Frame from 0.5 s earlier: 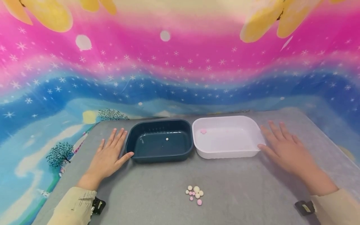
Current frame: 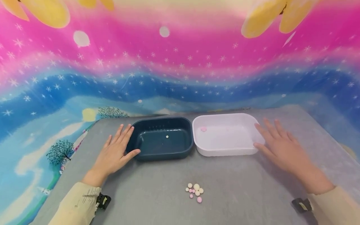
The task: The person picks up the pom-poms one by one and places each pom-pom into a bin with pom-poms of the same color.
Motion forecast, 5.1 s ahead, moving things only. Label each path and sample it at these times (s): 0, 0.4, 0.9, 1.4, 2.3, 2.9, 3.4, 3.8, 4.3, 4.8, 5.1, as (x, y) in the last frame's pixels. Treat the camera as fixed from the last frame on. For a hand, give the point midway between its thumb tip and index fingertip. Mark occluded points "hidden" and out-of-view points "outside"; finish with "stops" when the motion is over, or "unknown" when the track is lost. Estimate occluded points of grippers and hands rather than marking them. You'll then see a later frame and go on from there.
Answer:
right hand: (258, 134) (253, 134) (246, 135) (238, 137) (226, 143) (217, 149) (211, 155) (205, 161) (197, 170) (193, 179) (193, 181)

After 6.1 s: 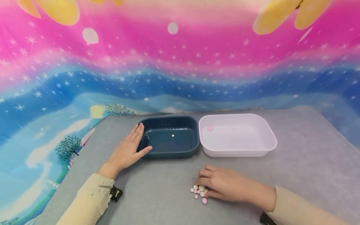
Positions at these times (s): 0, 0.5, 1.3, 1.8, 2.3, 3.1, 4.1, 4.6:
large white pom-pom: (202, 187) (206, 189) (208, 187) (207, 186) (205, 182) (203, 172) (195, 156) (191, 152)
right hand: (202, 193) (208, 197) (209, 195) (209, 194) (207, 191) (204, 179) (194, 163) (190, 159)

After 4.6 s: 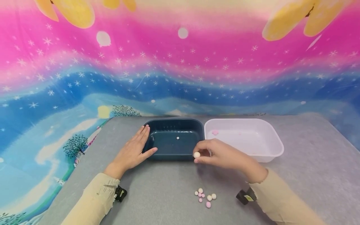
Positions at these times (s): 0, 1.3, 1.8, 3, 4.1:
large white pom-pom: (197, 155) (193, 137) (195, 136) (159, 145) (159, 145)
right hand: (196, 162) (193, 142) (194, 140) (201, 136) (214, 139)

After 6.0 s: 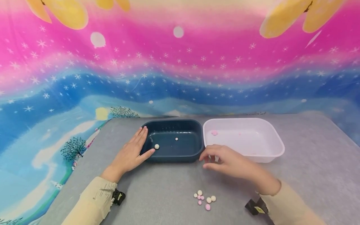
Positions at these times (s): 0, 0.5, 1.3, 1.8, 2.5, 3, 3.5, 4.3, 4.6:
medium white pom-pom: (200, 193) (200, 193) (200, 193) (200, 193) (203, 194) (203, 194) (202, 191) (201, 188) (198, 185)
right hand: (203, 166) (199, 177) (199, 191) (200, 197) (206, 198) (206, 198) (206, 195) (204, 192) (200, 188)

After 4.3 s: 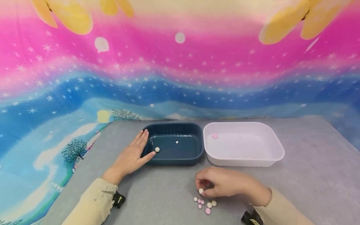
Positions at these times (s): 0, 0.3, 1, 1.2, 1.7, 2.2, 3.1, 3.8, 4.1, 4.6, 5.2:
medium white pom-pom: (201, 191) (198, 187) (194, 179) (193, 176) (191, 170) (192, 163) (190, 150) (192, 145) (192, 144) (179, 158) (179, 158)
right hand: (204, 195) (201, 190) (195, 182) (195, 179) (192, 173) (193, 165) (191, 152) (193, 146) (193, 145) stops

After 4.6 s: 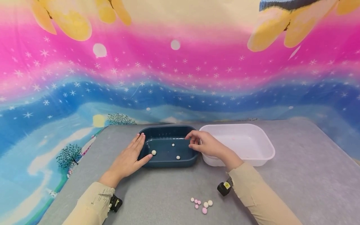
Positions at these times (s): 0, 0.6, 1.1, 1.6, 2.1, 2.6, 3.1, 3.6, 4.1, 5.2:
right hand: (189, 144) (189, 144) (191, 142) (194, 144) (194, 149) (195, 157) (194, 165) (192, 174) (191, 185) (191, 201)

